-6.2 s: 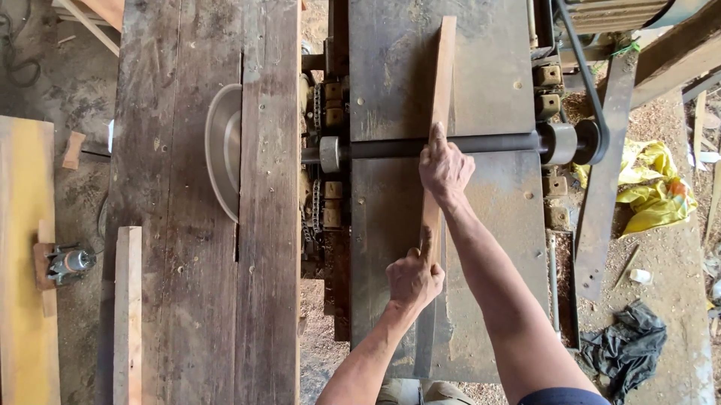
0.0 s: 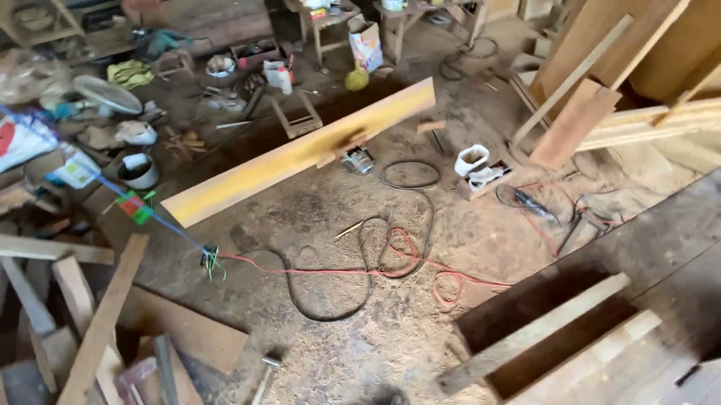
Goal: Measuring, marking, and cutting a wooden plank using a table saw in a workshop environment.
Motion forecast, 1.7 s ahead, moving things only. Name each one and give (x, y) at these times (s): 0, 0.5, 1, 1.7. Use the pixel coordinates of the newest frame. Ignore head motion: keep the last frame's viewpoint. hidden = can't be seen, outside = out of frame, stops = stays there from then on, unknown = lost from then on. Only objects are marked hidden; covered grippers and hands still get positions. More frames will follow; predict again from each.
small pale sandpaper piece: hidden hidden (324, 171) (307, 191)

